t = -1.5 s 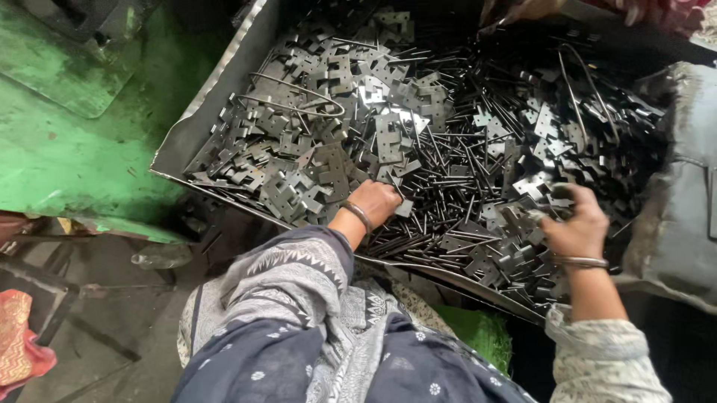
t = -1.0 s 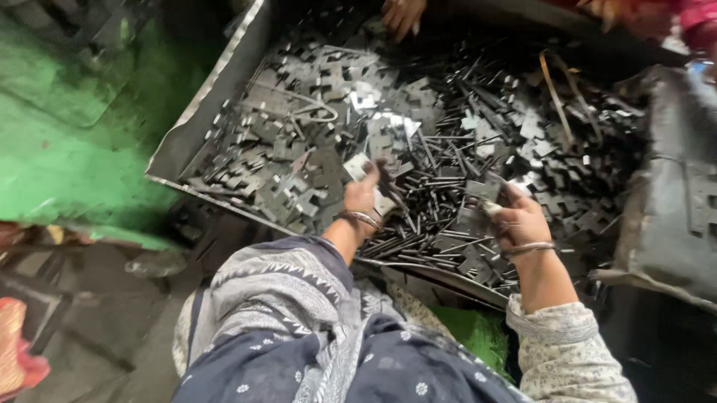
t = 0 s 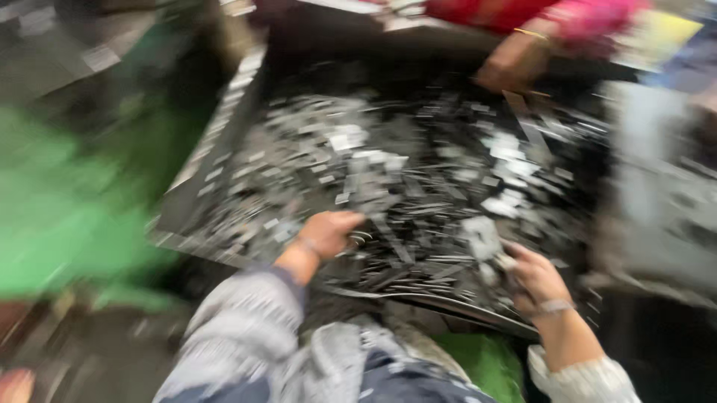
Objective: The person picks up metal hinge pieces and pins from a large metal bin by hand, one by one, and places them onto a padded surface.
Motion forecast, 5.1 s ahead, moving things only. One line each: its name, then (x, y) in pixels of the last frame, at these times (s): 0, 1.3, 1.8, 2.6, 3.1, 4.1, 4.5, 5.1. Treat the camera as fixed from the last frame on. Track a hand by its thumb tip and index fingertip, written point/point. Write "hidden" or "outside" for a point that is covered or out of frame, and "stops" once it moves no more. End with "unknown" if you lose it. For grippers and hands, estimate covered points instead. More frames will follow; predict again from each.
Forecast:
steel hinge leaf: (481, 237) (665, 183) (665, 183) hidden hidden hidden hidden hidden
steel hinge leaf: (491, 249) (692, 184) (692, 184) hidden hidden hidden hidden hidden
steel hinge leaf: hidden hidden (329, 233) (346, 249) (388, 249) (605, 168) (665, 160) hidden
steel hinge leaf: hidden hidden (490, 251) (509, 251) (399, 254) (614, 178) (673, 166) hidden
steel hinge leaf: hidden hidden hidden hidden hidden (315, 224) (330, 234) hidden
left hand: (350, 242)/(359, 223) (375, 272)/(369, 259) (326, 208)/(334, 210) (348, 244)/(349, 228) (384, 226)/(408, 237) (280, 206)/(312, 205) (298, 208)/(333, 202) (365, 279)/(357, 263)
right hand: (505, 266)/(492, 241) (514, 269)/(507, 256) (511, 257)/(491, 234) (524, 255)/(525, 253) (417, 273)/(404, 242) (620, 182)/(626, 168) (659, 165)/(662, 154) (487, 214)/(474, 200)

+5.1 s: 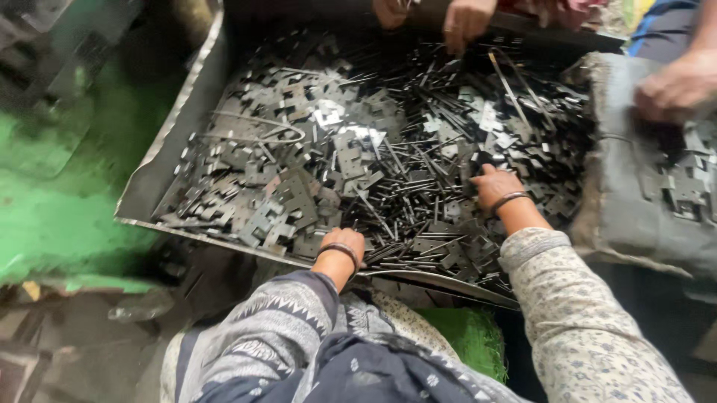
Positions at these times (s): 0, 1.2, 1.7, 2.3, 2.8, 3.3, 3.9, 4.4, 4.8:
steel hinge leaf: hidden (376, 225) (547, 172) hidden hidden hidden hidden hidden hidden
steel hinge leaf: (479, 170) (406, 225) (557, 179) hidden hidden hidden hidden hidden hidden
steel hinge leaf: hidden hidden hidden hidden (315, 189) (337, 190) (361, 191) (400, 225) (432, 230)
steel hinge leaf: hidden hidden hidden hidden hidden (487, 151) (499, 218) (408, 226) (442, 226)
left hand: (362, 263)/(354, 247) (394, 218)/(402, 217) (296, 239)/(295, 222) (326, 243)/(322, 228) (329, 184)/(338, 184) (383, 249)/(391, 242) (385, 193)/(381, 182) (387, 210)/(418, 214) (359, 192)/(327, 177)
right hand: (484, 195)/(471, 182) (429, 241)/(423, 215) (565, 186)/(571, 169) (607, 143)/(610, 131) (472, 180)/(466, 162) (496, 171)/(484, 170) (502, 222)/(504, 206) (429, 250)/(399, 241) (454, 239)/(450, 211)

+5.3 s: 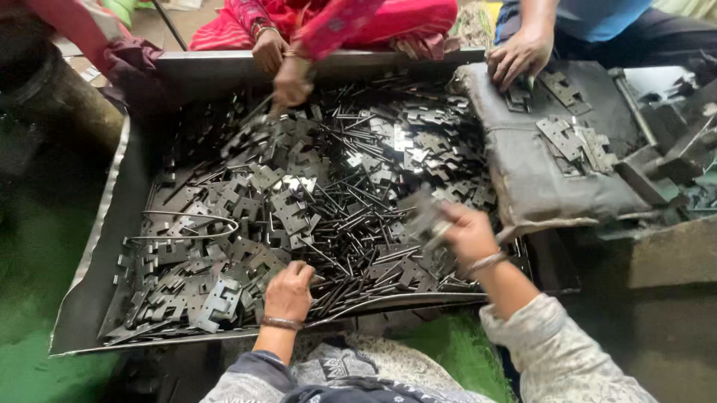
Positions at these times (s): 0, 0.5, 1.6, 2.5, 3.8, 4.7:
steel hinge leaf: (422, 221) (524, 158) hidden hidden hidden hidden
steel hinge leaf: (432, 216) (533, 154) hidden hidden hidden hidden
steel hinge leaf: hidden (246, 282) (277, 283) (328, 278) hidden hidden
steel hinge leaf: hidden hidden (405, 224) (343, 281) hidden hidden
steel hinge leaf: hidden hidden hidden hidden (252, 249) (280, 277)
steel hinge leaf: hidden hidden hidden hidden (362, 279) (347, 243)
left hand: (308, 277)/(311, 272) (244, 257)/(240, 239) (291, 272)/(292, 265) (342, 269)/(334, 262) (271, 232)/(273, 216) (302, 256)/(311, 247)
right hand: (438, 225)/(433, 204) (486, 189)/(476, 169) (412, 214)/(411, 205) (354, 299)/(333, 275) (383, 276)/(359, 262) (378, 261)/(370, 234)

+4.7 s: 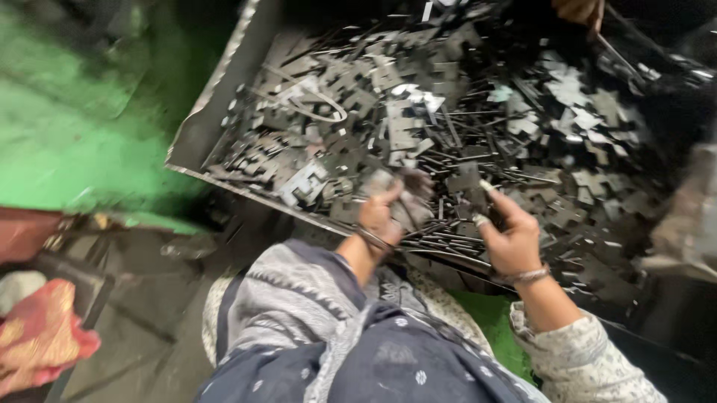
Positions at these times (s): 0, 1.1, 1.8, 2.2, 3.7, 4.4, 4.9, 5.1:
steel hinge leaf: (398, 199) outside outside outside hidden hidden hidden hidden
steel hinge leaf: (468, 190) outside outside outside hidden hidden hidden hidden
steel hinge: hidden hidden hidden (585, 198) outside outside stops
steel hinge leaf: hidden hidden hidden hidden hidden (449, 192) (444, 218) (451, 210)
left hand: (401, 181)/(413, 176) (406, 192)/(407, 182) (427, 236)/(417, 225) (414, 232)/(417, 224) (400, 187)/(411, 182) (440, 199)/(442, 184) (439, 211)/(435, 212) (445, 203)/(451, 201)
right hand: (477, 220)/(483, 188) outside (547, 214)/(563, 197) (559, 201)/(577, 195) outside (516, 242)/(519, 219) (484, 238)/(497, 216) (523, 225)/(537, 190)

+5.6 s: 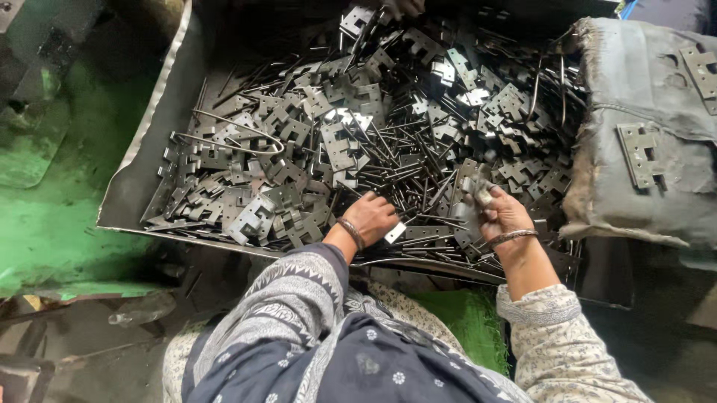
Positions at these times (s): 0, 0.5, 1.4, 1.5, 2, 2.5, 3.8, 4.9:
steel hinge leaf: (393, 229) (365, 220) (656, 150) (654, 141) (664, 156) hidden hidden hidden
steel hinge leaf: (475, 193) (447, 206) (666, 154) (664, 142) (677, 156) hidden hidden hidden
steel hinge leaf: hidden hidden (323, 211) (327, 218) (325, 228) (316, 168) (372, 221) (674, 155)
steel hinge leaf: hidden hidden hidden hidden (468, 174) (499, 200) (379, 229) (694, 156)
left hand: (388, 222)/(388, 222) (374, 199)/(385, 194) (317, 230)/(317, 210) (320, 234)/(317, 212) (319, 238)/(319, 223) (345, 187)/(338, 153) (382, 206)/(400, 205) (321, 205)/(320, 198)
right hand: (482, 193)/(479, 181) (453, 223)/(448, 198) (663, 167)/(668, 142) (634, 157)/(636, 139) (463, 186)/(464, 157) (511, 195)/(512, 182) (400, 254)/(382, 220) (565, 172)/(553, 153)

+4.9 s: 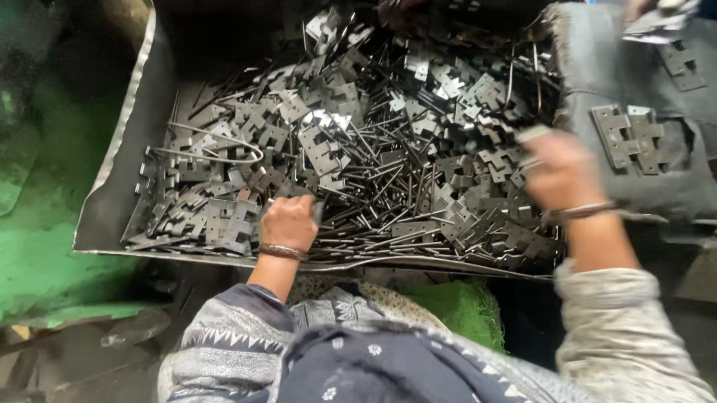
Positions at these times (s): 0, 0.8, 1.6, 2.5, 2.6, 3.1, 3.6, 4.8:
steel hinge leaf: (308, 208) (298, 199) (424, 218) (381, 222) (391, 212) (649, 136) (631, 143) (631, 143)
steel hinge leaf: hidden (450, 198) (436, 214) (394, 233) (405, 210) (658, 137) (644, 141) (644, 141)
steel hinge leaf: hidden hidden hidden hidden hidden hidden (327, 194) (462, 184)
steel hinge leaf: hidden hidden hidden hidden hidden hidden (447, 206) (468, 202)
left hand: (305, 212)/(304, 206) (318, 211)/(311, 171) (368, 219)/(373, 215) (393, 213)/(396, 203) (406, 234)/(391, 197) (316, 210)/(321, 195) (338, 202)/(335, 190) (369, 214)/(377, 202)
right hand: (543, 163)/(530, 145) (462, 195)/(467, 177) (441, 226)/(438, 204) (412, 256)/(404, 226) (423, 230)/(420, 201) (651, 151)/(655, 132) (439, 235)/(436, 214) (473, 202)/(472, 182)

